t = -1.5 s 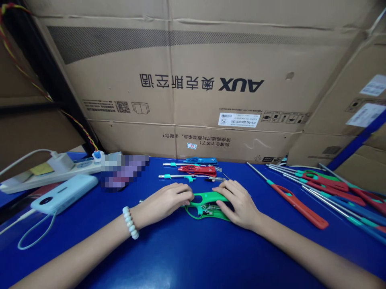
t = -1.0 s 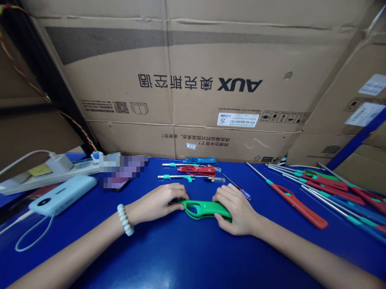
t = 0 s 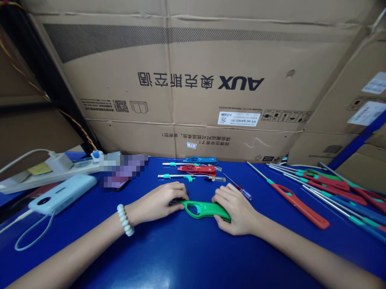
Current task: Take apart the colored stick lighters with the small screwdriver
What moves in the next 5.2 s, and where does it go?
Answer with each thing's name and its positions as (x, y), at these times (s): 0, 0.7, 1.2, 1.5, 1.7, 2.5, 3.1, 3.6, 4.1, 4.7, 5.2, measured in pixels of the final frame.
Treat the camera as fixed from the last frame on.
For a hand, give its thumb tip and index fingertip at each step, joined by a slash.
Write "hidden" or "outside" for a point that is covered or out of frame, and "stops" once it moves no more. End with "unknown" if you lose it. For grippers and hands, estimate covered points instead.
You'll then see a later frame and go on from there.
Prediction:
green stick lighter: (202, 210) (202, 210) (202, 209) (201, 206) (200, 203) (198, 199) (198, 204) (201, 209) (199, 207) (203, 192) (205, 190)
left hand: (186, 205)/(190, 205) (185, 205)/(188, 205) (186, 203)/(188, 205) (184, 200)/(186, 202) (183, 199)/(186, 199) (187, 198)/(187, 198) (191, 200)/(192, 200) (193, 206)/(196, 204) (197, 208)/(193, 207) (185, 193)/(183, 180) (176, 180)/(174, 178)
right hand: (216, 215)/(214, 208) (213, 217)/(216, 211) (210, 210)/(216, 210) (209, 207)/(215, 205) (209, 205)/(214, 202) (211, 202)/(211, 200) (207, 212)/(206, 199) (204, 216)/(209, 208) (206, 212)/(213, 211) (211, 200)/(218, 200) (212, 196)/(219, 197)

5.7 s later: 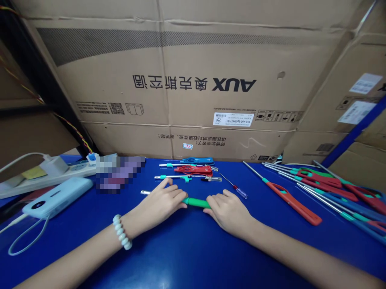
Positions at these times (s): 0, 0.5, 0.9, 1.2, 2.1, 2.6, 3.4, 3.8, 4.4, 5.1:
green stick lighter: (195, 202) (194, 206) (194, 211) (195, 210) (199, 215) (190, 196) (191, 196) (193, 196) (197, 203) (197, 202)
left hand: (190, 204)/(184, 204) (189, 207)/(178, 213) (187, 214)/(181, 216) (186, 212)/(183, 213) (188, 219)/(195, 216) (180, 200)/(184, 199) (180, 200)/(185, 199) (181, 202)/(187, 198) (189, 209)/(193, 207) (188, 208)/(192, 206)
right hand: (203, 208)/(210, 208) (202, 211)/(209, 208) (202, 215)/(210, 211) (202, 214)/(210, 213) (204, 213)/(203, 206) (220, 193)/(219, 195) (220, 210)/(219, 215) (218, 204)/(217, 208) (211, 196)/(211, 201) (211, 197)/(209, 199)

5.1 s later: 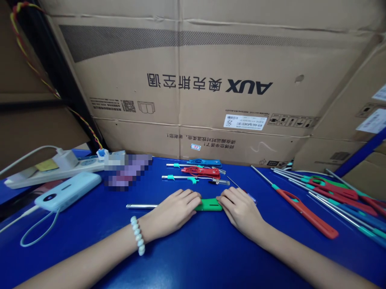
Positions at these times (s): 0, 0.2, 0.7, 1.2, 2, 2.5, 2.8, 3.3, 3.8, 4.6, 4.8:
green stick lighter: (205, 205) (204, 205) (205, 203) (205, 204) (205, 202) (204, 201) (204, 203) (204, 202) (204, 207) (206, 216) (206, 217)
small screwdriver: (246, 194) (246, 194) (246, 194) (246, 194) (246, 194) (246, 194) (246, 194) (241, 187) (241, 179) (238, 193) (235, 193)
left hand: (196, 211)/(201, 208) (196, 209)/(199, 207) (196, 208)/(198, 207) (195, 208)/(199, 207) (197, 207)/(198, 206) (197, 207)/(198, 207) (196, 207)/(198, 207) (196, 208)/(198, 207) (194, 211)/(211, 207) (197, 221)/(214, 217) (198, 223)/(215, 219)
right hand: (221, 200)/(218, 202) (221, 203)/(216, 201) (222, 201)/(218, 199) (221, 203)/(216, 199) (222, 202)/(217, 198) (222, 200)/(216, 195) (222, 203)/(215, 197) (240, 194)/(242, 190) (241, 174)/(242, 175) (231, 194)/(228, 183) (233, 194)/(225, 182)

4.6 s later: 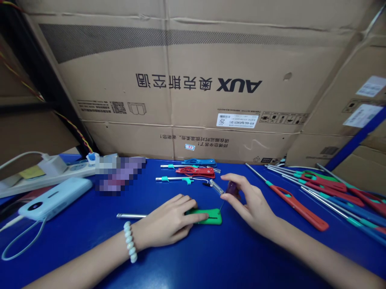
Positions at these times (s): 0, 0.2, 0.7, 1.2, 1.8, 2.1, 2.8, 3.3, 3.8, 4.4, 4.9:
small screwdriver: (229, 192) (225, 192) (228, 197) (228, 200) (229, 197) (227, 197) (229, 203) (228, 202) (229, 203) (226, 201) (226, 201)
right hand: (224, 193)/(220, 182) (225, 193)/(216, 181) (229, 189)/(220, 187) (228, 192)/(218, 179) (228, 191)/(219, 183) (227, 194)/(215, 183) (227, 205)/(213, 198) (223, 202)/(224, 205) (225, 202)/(224, 203) (227, 201)/(211, 191) (224, 201)/(214, 195)

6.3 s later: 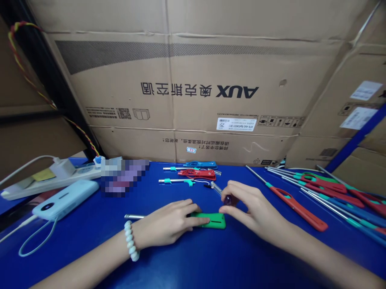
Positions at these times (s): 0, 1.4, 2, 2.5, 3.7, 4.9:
green stick lighter: (204, 220) (210, 211) (282, 203) hidden (284, 204) (284, 204)
small screwdriver: (229, 201) (248, 204) hidden hidden hidden (234, 184)
red lighter shell half: (197, 173) (197, 173) (197, 173) (197, 173) (201, 172) (200, 191)
red lighter shell half: (203, 177) (203, 177) (203, 177) (203, 177) (203, 176) (200, 203)
metal lighter nozzle with teal trigger and wiring: (180, 181) (180, 181) (180, 181) (180, 181) (191, 182) (185, 213)
small clear gas tank: (217, 189) (217, 189) (217, 189) (217, 189) (217, 184) (219, 216)
left hand: (190, 224)/(213, 220) (195, 216)/(206, 212) (191, 211)/(204, 203) (191, 207)/(198, 201) (192, 175)/(190, 177) (189, 196)/(186, 198)
right hand: (220, 206)/(225, 207) (218, 214)/(217, 216) (266, 189)/(264, 187) (241, 182)/(237, 183) (212, 188)/(210, 183) (220, 216)/(216, 217)

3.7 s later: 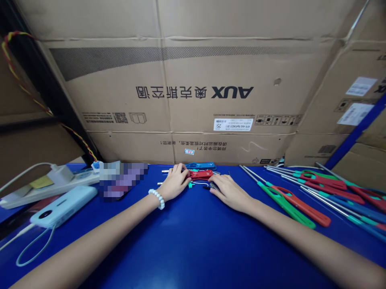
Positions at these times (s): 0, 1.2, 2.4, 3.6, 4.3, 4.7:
red lighter shell half: (199, 173) (198, 194) (205, 190) (196, 189) stops
red lighter shell half: (201, 178) (198, 205) (206, 202) stops
metal lighter nozzle with teal trigger and wiring: (189, 184) (183, 216) stops
small clear gas tank: (214, 186) (217, 216) (222, 213) (222, 210) stops
left hand: (191, 177)/(189, 179) (188, 198)/(185, 201) (205, 188)/(208, 191) (205, 186)/(206, 191) (208, 199)/(208, 203) (210, 204)/(212, 206)
right hand: (211, 190)/(209, 184) (219, 218)/(215, 219) (222, 217)/(222, 215) (219, 211)/(219, 211) stops

